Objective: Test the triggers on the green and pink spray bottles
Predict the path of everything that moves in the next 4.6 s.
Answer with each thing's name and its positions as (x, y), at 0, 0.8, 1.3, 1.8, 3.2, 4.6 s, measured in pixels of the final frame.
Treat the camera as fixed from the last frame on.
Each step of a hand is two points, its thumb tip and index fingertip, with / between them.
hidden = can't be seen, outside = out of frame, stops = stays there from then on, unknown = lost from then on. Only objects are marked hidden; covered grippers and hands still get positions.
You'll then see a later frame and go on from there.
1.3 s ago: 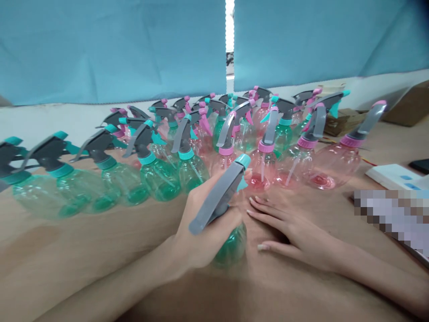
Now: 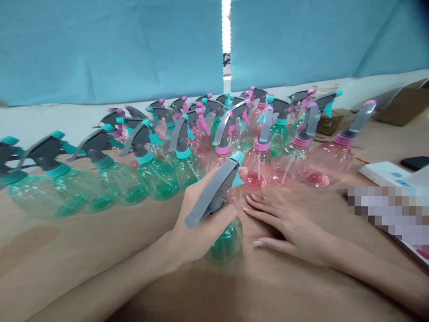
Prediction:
green spray bottle with grey trigger head: (222, 224) (216, 245) (211, 260) (203, 276) outside outside
green spray bottle with grey trigger head: (31, 190) (31, 190) (31, 190) (31, 190) (31, 190) (34, 208)
right hand: (258, 245)/(245, 207) (254, 247)/(243, 206) (251, 258)/(239, 209) (234, 319)/(221, 227) outside/(115, 248) outside/(11, 204)

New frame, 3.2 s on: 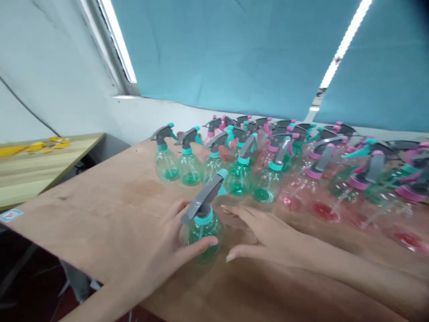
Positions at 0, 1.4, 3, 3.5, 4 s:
green spray bottle with grey trigger head: (203, 228) (142, 160) (144, 154) stops
green spray bottle with grey trigger head: (166, 158) (162, 162) (186, 214) (247, 242) (285, 238)
left hand: (215, 235)/(210, 216) (145, 154)/(143, 148) (186, 229)/(165, 225) (280, 248)/(267, 198) (319, 223)/(332, 210)
right hand: (227, 260)/(222, 210) (150, 173)/(158, 157) (181, 244)/(186, 201) (239, 286)/(235, 220) (295, 279)/(283, 223)

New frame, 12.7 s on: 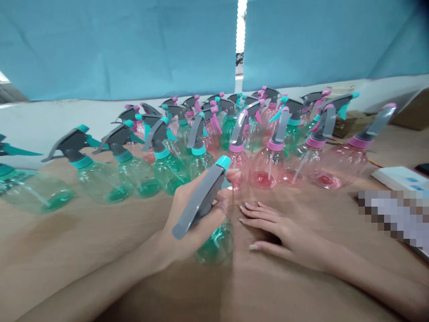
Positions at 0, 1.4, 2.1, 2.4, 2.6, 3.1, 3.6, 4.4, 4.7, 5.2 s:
left hand: (227, 206)/(238, 181) (221, 208)/(237, 192) (219, 209)/(228, 194) unknown

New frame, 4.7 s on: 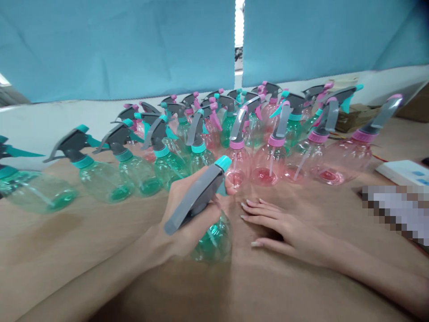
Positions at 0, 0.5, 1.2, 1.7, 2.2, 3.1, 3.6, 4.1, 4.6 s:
green spray bottle with grey trigger head: (209, 227) (209, 230) (211, 241) (186, 256) (47, 281) (53, 201) (64, 194) (66, 193) (63, 187)
green spray bottle with grey trigger head: (97, 174) (97, 174) (97, 174) (97, 174) (97, 174) (97, 174) (18, 204) (12, 215) hidden
left hand: (221, 205)/(229, 196) (223, 205)/(227, 191) (244, 219)/(234, 188) (196, 266)/(182, 209) (44, 274)/(49, 249) (49, 193)/(56, 180) (57, 182)/(61, 172) (59, 180)/(59, 171) (26, 197)/(30, 186)
right hand: (256, 246)/(240, 218) (256, 246)/(241, 217) (249, 287)/(231, 212) (193, 309)/(185, 229) unknown

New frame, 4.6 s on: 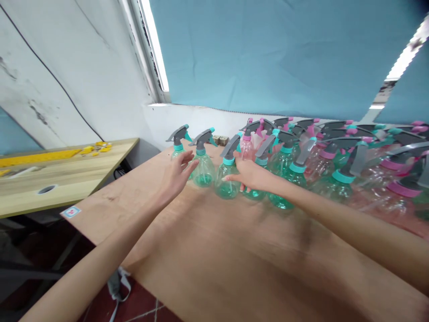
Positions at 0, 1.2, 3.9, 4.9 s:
green spray bottle with grey trigger head: hidden (355, 261) (405, 254) (397, 256)
left hand: (199, 160)/(195, 153) (393, 242)/(405, 220) (424, 243)/(428, 222) (415, 237)/(415, 223)

